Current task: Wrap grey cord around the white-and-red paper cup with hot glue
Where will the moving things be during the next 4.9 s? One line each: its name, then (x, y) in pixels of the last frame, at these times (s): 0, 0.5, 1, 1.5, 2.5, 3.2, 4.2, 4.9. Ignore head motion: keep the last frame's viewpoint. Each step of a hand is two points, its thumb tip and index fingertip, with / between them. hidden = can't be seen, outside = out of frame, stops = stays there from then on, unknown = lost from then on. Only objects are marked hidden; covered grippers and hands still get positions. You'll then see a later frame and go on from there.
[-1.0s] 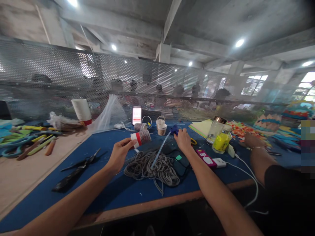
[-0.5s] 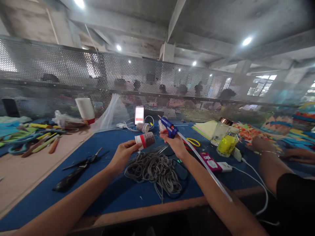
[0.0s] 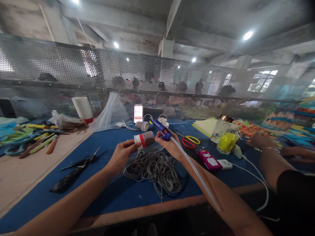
white-and-red paper cup wrapped with grey cord: (144, 140) (137, 135) (136, 135) (135, 134) (136, 134) (135, 134) (142, 141) (142, 140)
blue hot glue gun: (162, 129) (161, 131) (153, 141) (153, 140) (153, 140) (153, 141) (152, 139) (150, 140)
left hand: (141, 143)/(143, 141) (134, 138)/(135, 136) (135, 138)/(136, 135) (135, 139)/(136, 135) (136, 139)/(137, 135) (135, 138)/(135, 135) (140, 143)/(142, 143) (140, 142)/(140, 141)
right hand: (156, 138)/(158, 136) (155, 139)/(155, 139) (149, 148)/(151, 149) (150, 149)/(156, 152) (150, 148)/(157, 154) (150, 148)/(157, 153) (148, 151)/(153, 145) (147, 150)/(153, 144)

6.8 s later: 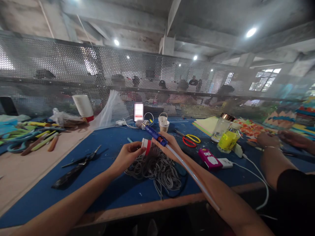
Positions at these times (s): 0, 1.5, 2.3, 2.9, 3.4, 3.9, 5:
white-and-red paper cup wrapped with grey cord: (150, 147) (151, 150) (152, 153) (153, 155) (153, 154) (148, 141) (149, 145)
blue hot glue gun: (157, 136) (157, 134) (158, 135) (157, 136) (157, 135) (163, 128) (158, 134)
left hand: (148, 148)/(148, 150) (147, 150)/(147, 153) (148, 153)/(148, 155) (149, 153)/(150, 156) (148, 153)/(150, 155) (142, 144)/(145, 143) (147, 151)/(148, 153)
right hand: (155, 140)/(157, 141) (155, 140)/(158, 141) (155, 143)/(156, 144) (155, 146)/(155, 146) (154, 144)/(155, 145) (159, 133)/(158, 135) (154, 140)/(155, 139)

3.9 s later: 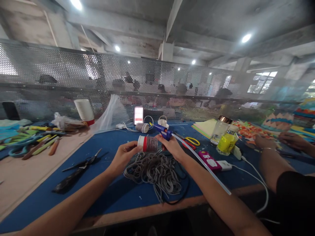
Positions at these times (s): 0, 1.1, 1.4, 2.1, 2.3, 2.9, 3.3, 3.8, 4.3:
white-and-red paper cup wrapped with grey cord: (148, 144) (149, 148) (146, 145) (136, 137) stops
blue hot glue gun: (163, 131) (157, 137) (158, 137) (155, 140) (152, 143) stops
left hand: (142, 147)/(145, 146) (147, 154)/(148, 156) (144, 149)/(146, 151) (135, 139)/(136, 137) stops
right hand: (158, 136)/(157, 138) (154, 143)/(155, 142) (154, 143)/(154, 144) (151, 148)/(152, 148) (150, 151)/(152, 152) (149, 152)/(154, 155) (149, 152)/(155, 156) stops

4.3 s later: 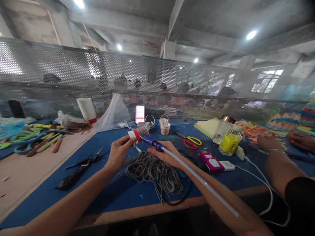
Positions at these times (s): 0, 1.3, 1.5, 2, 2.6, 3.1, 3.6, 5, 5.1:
white-and-red paper cup wrapped with grey cord: (138, 134) (139, 135) (139, 135) (139, 134) (139, 135) (144, 141) (144, 142) (153, 151) (153, 151)
blue hot glue gun: (153, 143) (154, 142) (154, 142) (154, 142) (154, 143) (154, 139) (152, 142) (161, 132) (161, 132)
left hand: (136, 138)/(138, 135) (138, 141)/(140, 136) (138, 141)/(140, 137) (138, 139)/(139, 136) (136, 138)/(138, 136) (144, 143)/(146, 142) (145, 144)/(146, 143) (150, 152)/(153, 151) (150, 152)/(152, 152)
right hand: (151, 150)/(159, 155) (151, 150)/(160, 153) (151, 150)/(160, 153) (151, 150)/(160, 153) (151, 149)/(158, 153) (150, 150)/(154, 147) (153, 149)/(154, 146) (157, 138)/(159, 139) (158, 138)/(159, 139)

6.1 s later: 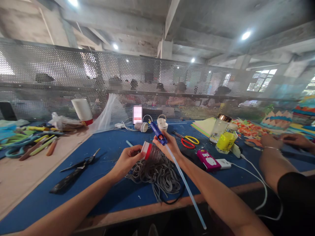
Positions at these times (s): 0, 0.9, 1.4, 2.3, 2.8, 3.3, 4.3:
white-and-red paper cup wrapped with grey cord: (151, 151) (150, 151) (151, 153) (151, 152) (151, 154) (151, 155) (147, 142)
left hand: (147, 153)/(149, 153) (146, 153)/(149, 152) (147, 154)/(149, 154) (146, 154)/(148, 155) (147, 155)/(149, 157) (147, 155)/(150, 155) (142, 148)/(146, 146)

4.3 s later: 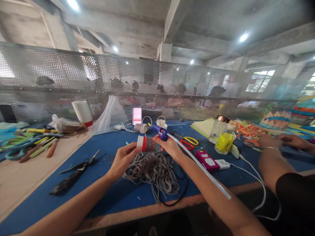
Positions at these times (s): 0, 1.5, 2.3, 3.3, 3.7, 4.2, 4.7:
white-and-red paper cup wrapped with grey cord: (146, 144) (140, 142) (136, 137) stops
blue hot glue gun: (160, 131) (154, 138) (151, 142) stops
left hand: (141, 149)/(145, 147) (138, 144)/(140, 143) (134, 141)/(136, 138) stops
right hand: (155, 138)/(156, 138) (149, 146)/(149, 145) (149, 149)/(151, 151) (148, 150)/(155, 153) stops

